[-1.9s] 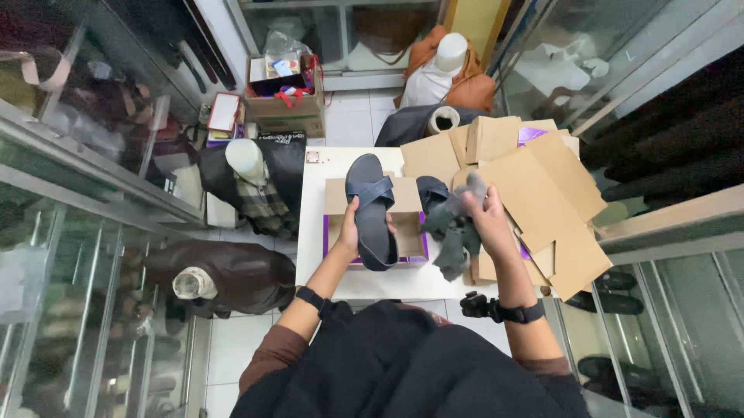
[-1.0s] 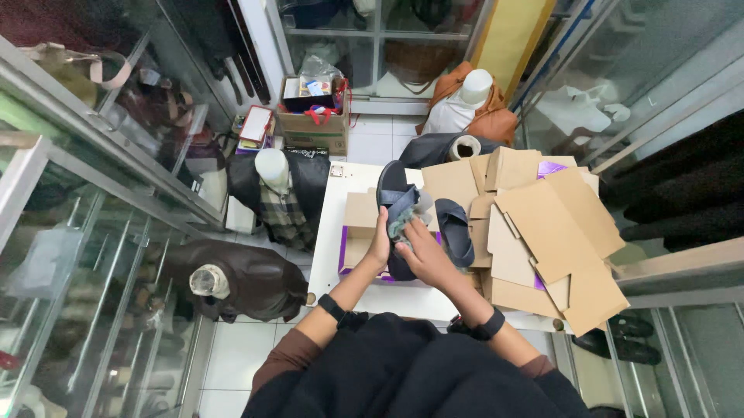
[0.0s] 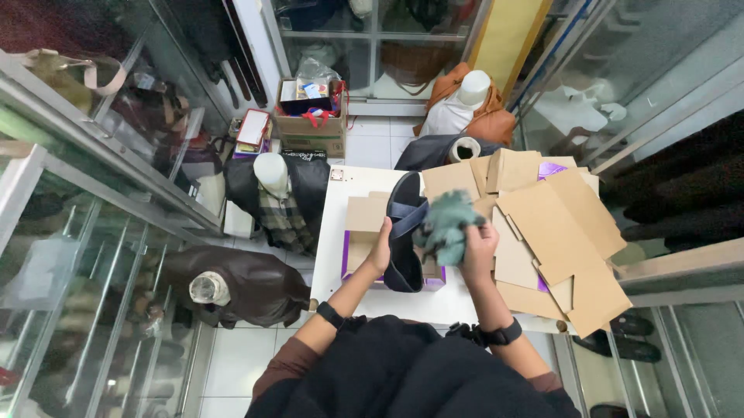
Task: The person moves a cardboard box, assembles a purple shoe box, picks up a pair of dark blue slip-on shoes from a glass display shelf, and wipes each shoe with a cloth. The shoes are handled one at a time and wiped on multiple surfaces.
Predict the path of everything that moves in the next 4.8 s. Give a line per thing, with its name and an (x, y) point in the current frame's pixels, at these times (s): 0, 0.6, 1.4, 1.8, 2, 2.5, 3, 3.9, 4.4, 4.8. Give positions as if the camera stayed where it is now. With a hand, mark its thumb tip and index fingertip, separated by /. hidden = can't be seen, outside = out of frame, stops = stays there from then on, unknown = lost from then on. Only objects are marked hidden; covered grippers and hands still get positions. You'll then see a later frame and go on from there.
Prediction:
dark blue cross-strap shoe: (406, 231) (413, 235) (420, 233) (422, 236) (416, 241) (416, 241) (414, 238) (405, 252) stops
gray-green cloth: (449, 225) (426, 205) (439, 208) (447, 198) (418, 217) (443, 202) (440, 204) (434, 223) (436, 219) (440, 218)
left hand: (383, 216)/(409, 216) (405, 229)/(410, 204) (416, 236)/(419, 205) (415, 237)/(422, 208) (408, 233)/(419, 213) (405, 237)/(413, 210) (400, 236)/(415, 213) (389, 223)/(413, 261) (397, 226)/(416, 265) (396, 224)/(413, 262)
right hand: (466, 225)/(460, 215) (429, 225)/(428, 197) (440, 226)/(440, 202) (445, 217)/(447, 188) (428, 233)/(422, 207) (439, 223)/(438, 196) (444, 223)/(443, 193) (447, 238)/(436, 230) (454, 241)/(434, 231) (453, 238)/(433, 226)

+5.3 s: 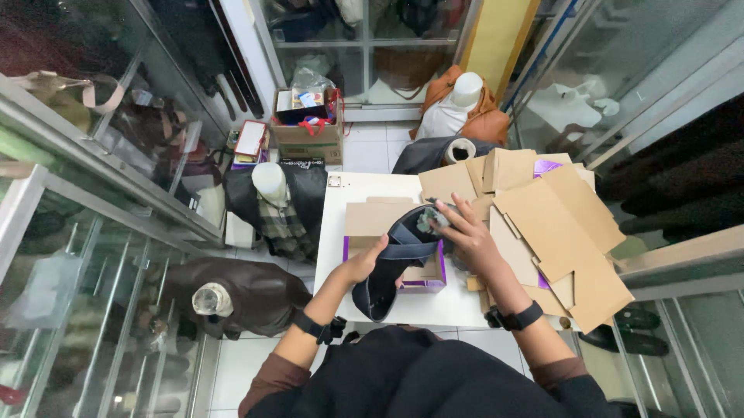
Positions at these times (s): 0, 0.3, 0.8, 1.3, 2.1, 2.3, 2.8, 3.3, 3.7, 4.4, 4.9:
dark blue cross-strap shoe: (395, 259) (394, 264) (394, 244) (400, 260) (389, 235) (388, 238) (381, 237) (387, 241) (376, 237) (382, 229) (376, 215)
gray-green cloth: (431, 221) (425, 221) (447, 217) (439, 212) (419, 224) (416, 229) (419, 228) (390, 239) (390, 231) (396, 232) (399, 222)
left hand: (385, 233)/(404, 274) (386, 239)/(407, 271) (385, 231)/(409, 240) (383, 230)/(412, 251) (389, 230)/(397, 223) (400, 241)/(399, 225) (390, 242)/(394, 234) (379, 227)/(398, 224) (371, 225)/(390, 221) (359, 223)/(391, 219) (354, 217)/(384, 208)
right hand: (452, 238)/(431, 227) (442, 233)/(429, 226) (463, 207)/(463, 181) (446, 216)/(431, 202) (412, 222)/(425, 194) (414, 225)/(417, 197) (437, 222)/(442, 187) (399, 232)/(399, 190) (409, 235)/(417, 205) (384, 286)/(386, 256) (379, 288)/(383, 254)

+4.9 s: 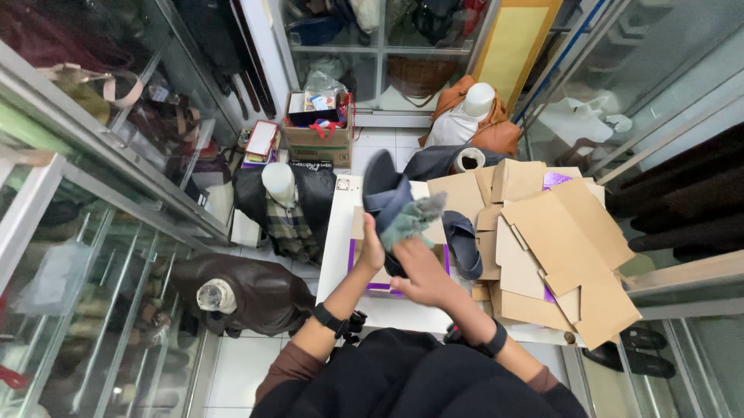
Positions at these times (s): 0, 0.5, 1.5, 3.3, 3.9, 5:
dark blue cross-strap shoe: (388, 212) (376, 207) (386, 226) (401, 252) (399, 249) (384, 206)
gray-green cloth: (412, 219) (400, 226) (445, 218) (405, 235) (400, 227) (412, 239)
left hand: (367, 213)/(397, 206) (359, 210)/(383, 204) (360, 203)/(399, 206) (419, 247)/(418, 227) (414, 234)/(413, 218) (375, 188)/(395, 191)
right hand: (388, 283)/(394, 251) (392, 272)/(393, 255) (444, 222)/(448, 214) (408, 259)/(407, 227) (409, 256)/(403, 227) (415, 247)/(423, 235)

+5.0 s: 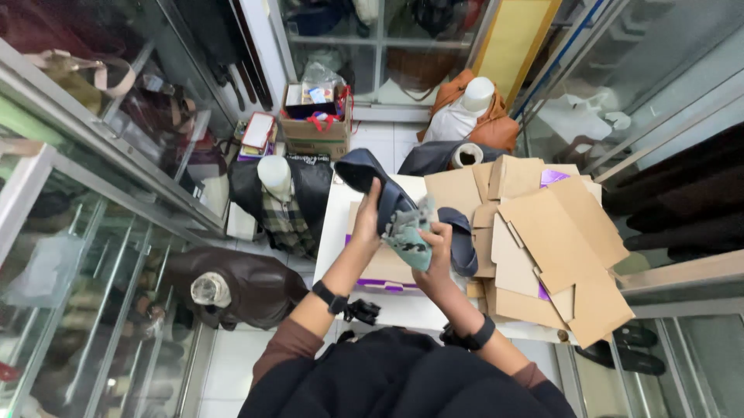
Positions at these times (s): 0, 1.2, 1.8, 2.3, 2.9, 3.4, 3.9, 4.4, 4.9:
dark blue cross-strap shoe: (381, 201) (402, 223) (421, 251) (385, 231) (407, 260) (412, 257) (405, 255) (375, 205) (388, 212)
gray-green cloth: (409, 235) (397, 239) (437, 209) (447, 241) (403, 226) (407, 212) (409, 215) (409, 229) (388, 230)
left hand: (372, 183)/(392, 186) (413, 218)/(405, 202) (408, 230)/(410, 226) (368, 204)/(374, 205) (415, 236)/(414, 224) (411, 234)/(412, 227) (420, 236)/(418, 223) (378, 207)/(396, 200) (394, 218)/(404, 206)
right hand: (413, 243)/(420, 231) (403, 249)/(418, 211) (427, 203)/(435, 174) (457, 228)/(451, 225) (419, 238)/(415, 228) (425, 237)/(422, 217) (424, 234)/(435, 224) (406, 251)/(430, 233) (404, 248)/(396, 218)

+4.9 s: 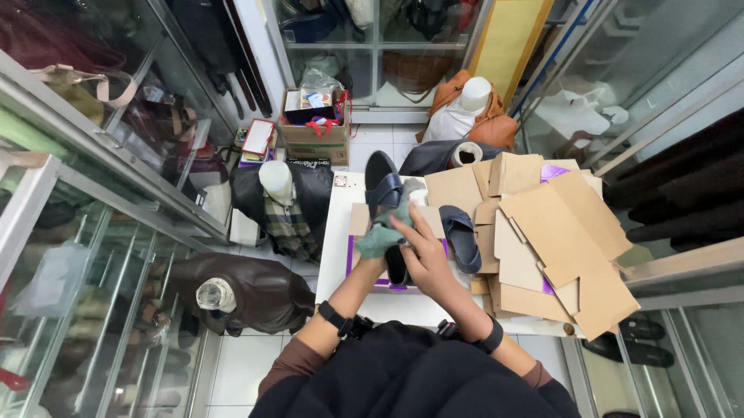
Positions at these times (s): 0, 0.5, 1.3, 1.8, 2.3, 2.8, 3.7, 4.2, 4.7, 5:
dark blue cross-strap shoe: (387, 214) (371, 203) (421, 265) (380, 220) (406, 243) (412, 241) (403, 232) (417, 267) (419, 275) (435, 201)
gray-green cloth: (387, 230) (395, 258) (463, 228) (406, 240) (482, 184) (413, 220) (403, 203) (424, 221) (421, 246) (467, 191)
left hand: (393, 220)/(402, 207) (365, 197)/(386, 205) (421, 253)/(432, 236) (376, 213)/(384, 217) (397, 226)/(406, 225) (410, 236)/(413, 225) (395, 220)/(396, 208) (408, 246)/(409, 226) (401, 258)/(400, 248) (388, 219)/(372, 198)
right hand: (403, 247)/(395, 218) (420, 286)/(402, 277) (467, 211)/(479, 190) (435, 248)/(426, 237) (475, 206)/(478, 190) (415, 259)/(411, 228) (421, 244)/(423, 214) (443, 217)/(432, 204) (433, 259)/(427, 238) (456, 208)/(460, 196)

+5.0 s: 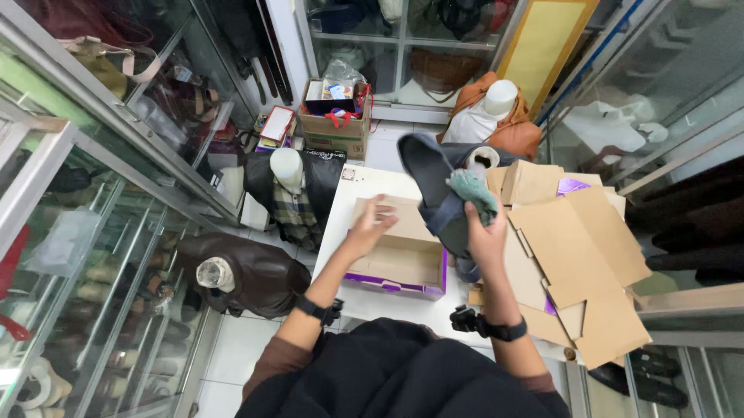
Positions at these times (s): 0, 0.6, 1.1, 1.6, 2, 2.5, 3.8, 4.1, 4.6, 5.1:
dark blue cross-strap shoe: (439, 200) (415, 241) (391, 218) (398, 224) (363, 210) (418, 245) (409, 224) (400, 224) (413, 232) (414, 235)
gray-green cloth: (473, 193) (414, 230) (399, 238) (399, 234) (431, 241) (432, 222) (422, 205) (409, 217) (430, 212) (441, 228)
left hand: (392, 214)/(379, 191) (408, 227)/(404, 210) (378, 205)/(384, 200) (389, 217)/(388, 204) (350, 197)/(346, 192) (415, 225)/(409, 204) (403, 203)/(398, 183) (393, 201)/(402, 189) (400, 210)/(415, 195) (392, 211)/(402, 193)
right hand: (460, 208)/(466, 197) (424, 238)/(432, 202) (419, 257)/(413, 219) (421, 253)/(413, 216) (449, 244)/(440, 221) (444, 228)/(436, 190) (418, 234)/(417, 203) (411, 252)/(405, 225) (410, 232)/(420, 204) (445, 231)/(442, 217)

